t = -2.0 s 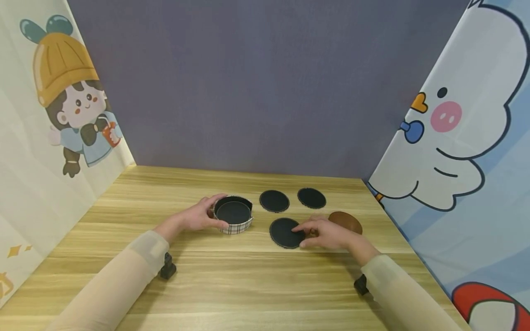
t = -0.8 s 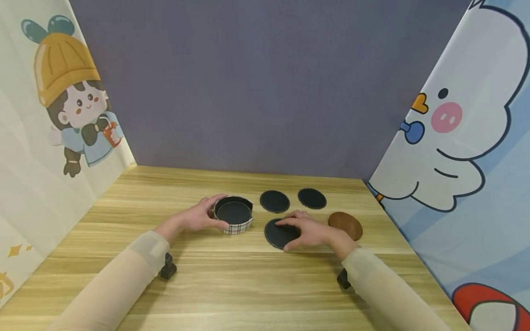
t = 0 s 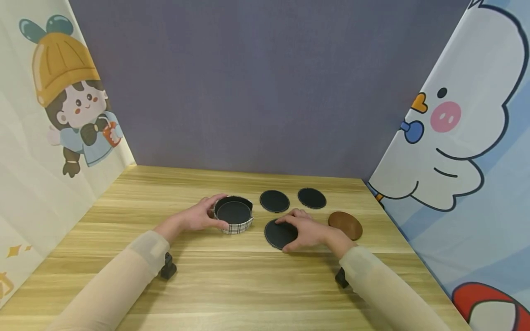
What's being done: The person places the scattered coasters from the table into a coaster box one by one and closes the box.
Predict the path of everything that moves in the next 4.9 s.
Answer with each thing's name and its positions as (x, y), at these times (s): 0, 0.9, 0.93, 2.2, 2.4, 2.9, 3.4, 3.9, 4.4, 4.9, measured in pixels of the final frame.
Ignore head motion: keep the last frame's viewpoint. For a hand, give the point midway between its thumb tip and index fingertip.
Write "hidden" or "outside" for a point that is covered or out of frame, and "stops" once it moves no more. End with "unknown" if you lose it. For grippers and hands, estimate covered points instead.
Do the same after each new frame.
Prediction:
round black coaster: (282, 234) (281, 230) (281, 229) (269, 217) (265, 215) (254, 210) (241, 209) (233, 209) stops
right hand: (281, 238) (280, 233) (280, 233) (267, 219) (263, 216) (252, 212) (239, 211) (232, 211) stops

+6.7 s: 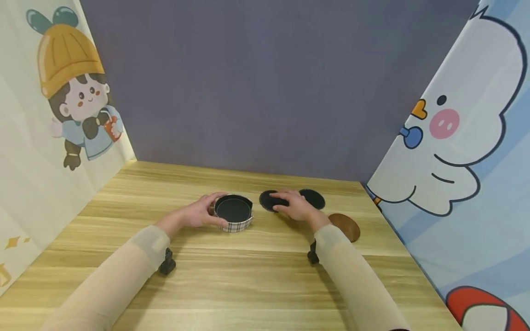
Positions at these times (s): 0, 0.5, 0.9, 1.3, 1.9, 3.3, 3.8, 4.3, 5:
round black coaster: (274, 200) (274, 201) (274, 206) (276, 213) (278, 227) (281, 237) (281, 238) (280, 237) (272, 223)
right hand: (274, 201) (273, 205) (273, 211) (275, 220) (279, 235) (281, 244) (280, 245) (278, 239) (270, 225)

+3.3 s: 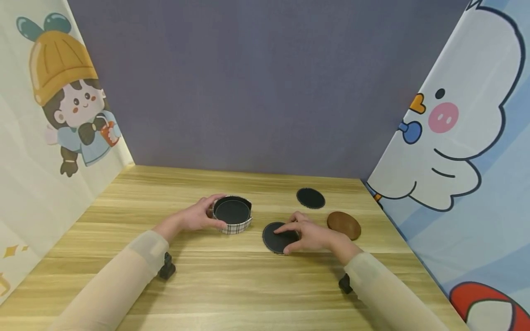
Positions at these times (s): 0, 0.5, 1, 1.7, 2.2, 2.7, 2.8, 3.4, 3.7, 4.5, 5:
round black coaster: (280, 237) (280, 238) (280, 237) (271, 224) (257, 216) (243, 210) (241, 209) (232, 209) stops
right hand: (281, 245) (280, 245) (278, 240) (269, 226) (254, 217) (240, 211) (238, 210) (230, 211) stops

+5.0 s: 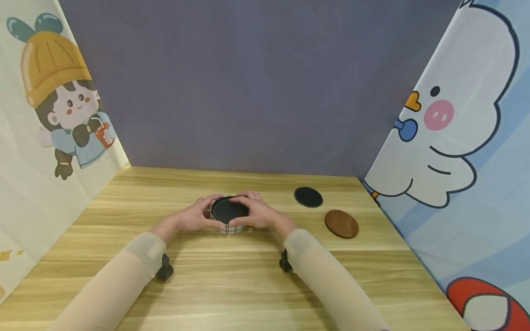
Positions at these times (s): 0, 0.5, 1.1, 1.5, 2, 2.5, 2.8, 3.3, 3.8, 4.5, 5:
round black coaster: (308, 197) (308, 197) (308, 197) (308, 197) (308, 196) (307, 198) (303, 202) (292, 211) (286, 220) (285, 222) (286, 224)
right hand: (230, 211) (256, 204) (288, 204) (301, 199) (307, 198) (306, 201) (303, 206) (293, 218) (287, 228) stops

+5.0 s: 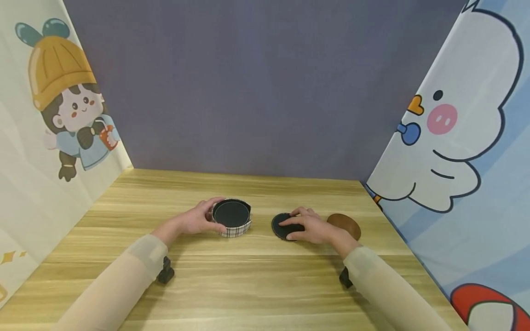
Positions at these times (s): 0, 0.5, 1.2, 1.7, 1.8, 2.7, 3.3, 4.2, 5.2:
round black coaster: (288, 227) (287, 228) (287, 228) (280, 222) (279, 221) (260, 214) (241, 212) (231, 212) (231, 213)
right hand: (286, 233) (286, 232) (286, 232) (278, 225) (277, 223) (257, 216) (238, 213) (232, 216) (233, 216)

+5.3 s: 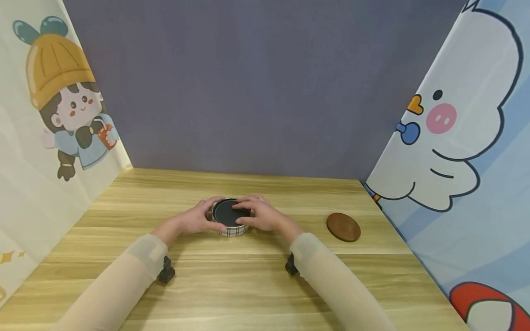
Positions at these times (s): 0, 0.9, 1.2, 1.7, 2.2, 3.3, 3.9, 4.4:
round brown wooden coaster: (343, 227) (343, 227) (343, 227) (344, 227) (344, 226) (321, 222) (289, 217) (258, 212)
right hand: (235, 215) (287, 221) (312, 224) (339, 225) (341, 226) (318, 222) (285, 217) (254, 212)

